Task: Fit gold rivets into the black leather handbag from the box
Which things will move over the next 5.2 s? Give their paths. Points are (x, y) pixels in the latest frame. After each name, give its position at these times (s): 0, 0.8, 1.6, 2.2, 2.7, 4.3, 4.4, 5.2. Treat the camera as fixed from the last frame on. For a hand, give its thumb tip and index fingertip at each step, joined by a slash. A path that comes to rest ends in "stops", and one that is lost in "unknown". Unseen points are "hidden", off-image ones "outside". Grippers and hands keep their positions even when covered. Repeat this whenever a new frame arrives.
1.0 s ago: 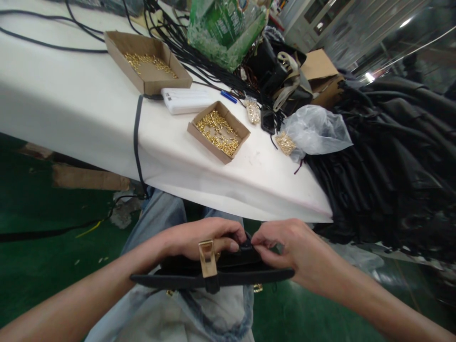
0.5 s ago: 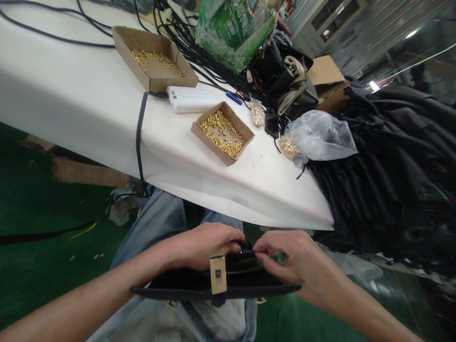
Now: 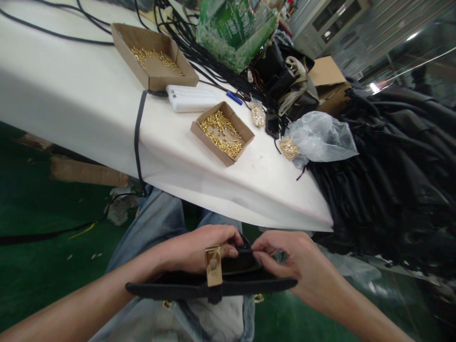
black leather handbag: (214, 280) (226, 289) (218, 261) (224, 271) (211, 289) (249, 263) (245, 256) (242, 267)
right hand: (258, 253)/(256, 261) (263, 248)/(260, 252) (257, 219)/(251, 222) (226, 137)/(224, 138) (258, 289)/(245, 304) (245, 300)/(234, 308) (245, 293)/(234, 299) unknown

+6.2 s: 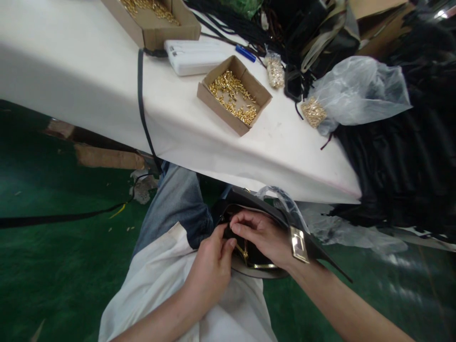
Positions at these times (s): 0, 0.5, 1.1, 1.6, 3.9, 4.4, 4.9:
black leather handbag: (260, 233) (258, 234) (260, 237) (263, 235) (252, 244) (245, 245) (247, 240)
left hand: (232, 239)/(236, 229) (232, 239)/(237, 225) (233, 242)/(238, 224) (226, 252)/(229, 228) (210, 225)/(214, 216) (208, 221)/(209, 217) (209, 223)/(208, 219)

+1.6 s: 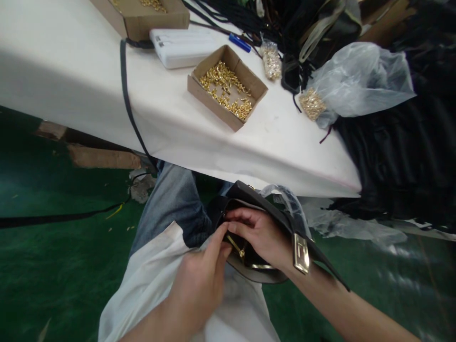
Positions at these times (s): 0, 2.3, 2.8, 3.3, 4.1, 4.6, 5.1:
black leather handbag: (260, 233) (248, 243) (242, 243) (244, 239) (247, 252) (249, 255) (251, 258)
left hand: (223, 251)/(226, 226) (205, 224)/(210, 215) (204, 220)/(205, 215) (205, 222)/(204, 218) (209, 226)/(209, 221) (209, 229)/(210, 222) (208, 231)/(210, 224)

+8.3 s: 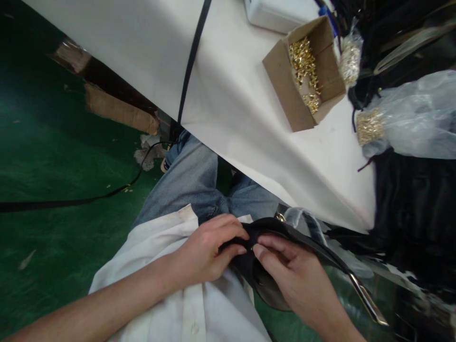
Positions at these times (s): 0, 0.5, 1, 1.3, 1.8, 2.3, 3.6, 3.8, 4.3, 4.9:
black leather handbag: (281, 256) (279, 262) (280, 264) (281, 263) (283, 264) (282, 261) (284, 270) (284, 271) (280, 268) (280, 271)
left hand: (244, 247)/(249, 245) (245, 249)/(246, 252) (248, 248)/(243, 250) (249, 249)/(244, 252) (252, 249)/(243, 248) (249, 243)/(243, 248) (243, 248)/(243, 256) (240, 242)/(245, 250) (236, 269)/(251, 241) (235, 251)/(250, 242)
right hand: (253, 247)/(249, 249) (255, 252)/(248, 250) (256, 268)/(253, 250) (257, 264)/(254, 252) (258, 263)/(254, 252) (256, 260)/(252, 252) (254, 263)/(252, 259) (251, 262)/(249, 258) (253, 263)/(250, 255) (251, 268)/(248, 259)

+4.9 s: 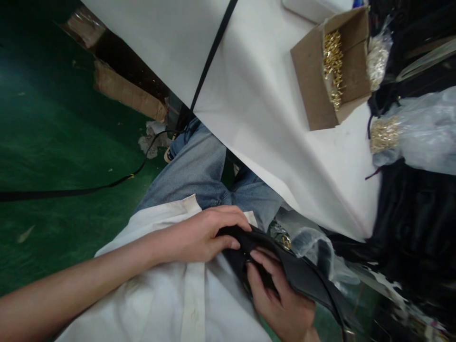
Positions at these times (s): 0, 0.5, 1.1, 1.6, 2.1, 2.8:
black leather handbag: (284, 268) (285, 266) (284, 263) (280, 258) stops
left hand: (240, 244)/(256, 237) (244, 238)/(254, 236) (241, 239)/(253, 236) (233, 238)/(241, 240) (234, 253)/(240, 245) (236, 259)/(234, 260)

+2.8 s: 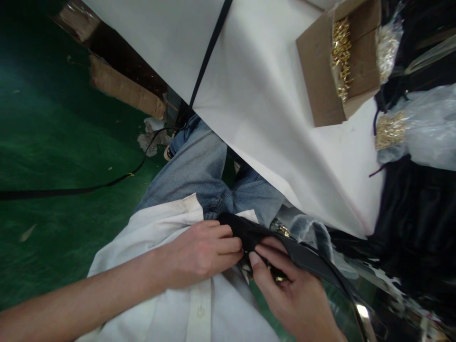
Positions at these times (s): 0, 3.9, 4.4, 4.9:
black leather handbag: (281, 256) (287, 277) (285, 271) (282, 256)
left hand: (237, 260)/(235, 260) (247, 255)/(237, 253) (235, 248)/(239, 260) (234, 240)/(239, 245)

